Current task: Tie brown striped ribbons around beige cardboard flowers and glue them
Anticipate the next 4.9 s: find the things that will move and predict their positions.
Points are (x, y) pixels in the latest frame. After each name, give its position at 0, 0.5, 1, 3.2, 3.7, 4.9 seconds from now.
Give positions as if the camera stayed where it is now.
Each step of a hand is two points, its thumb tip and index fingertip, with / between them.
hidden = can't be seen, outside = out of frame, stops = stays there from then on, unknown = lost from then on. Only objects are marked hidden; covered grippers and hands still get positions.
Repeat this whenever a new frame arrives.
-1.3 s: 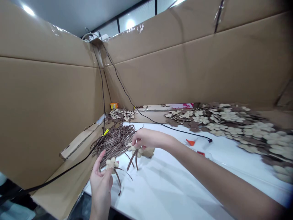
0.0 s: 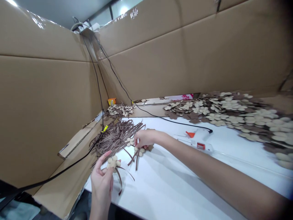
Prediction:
beige cardboard flower with brown ribbon: (114, 163) (115, 163) (117, 164) (111, 162) (107, 166) (110, 161)
beige cardboard flower with brown ribbon: (130, 142) (130, 142) (130, 126) hidden hidden hidden
left hand: (117, 161)/(109, 152) (117, 161)/(110, 152) (120, 164)/(112, 152) (112, 162)/(111, 153) (110, 161)/(110, 148) (107, 162)/(112, 157)
right hand: (136, 150)/(137, 148) (130, 141)/(132, 139) (129, 125)/(128, 122) unknown

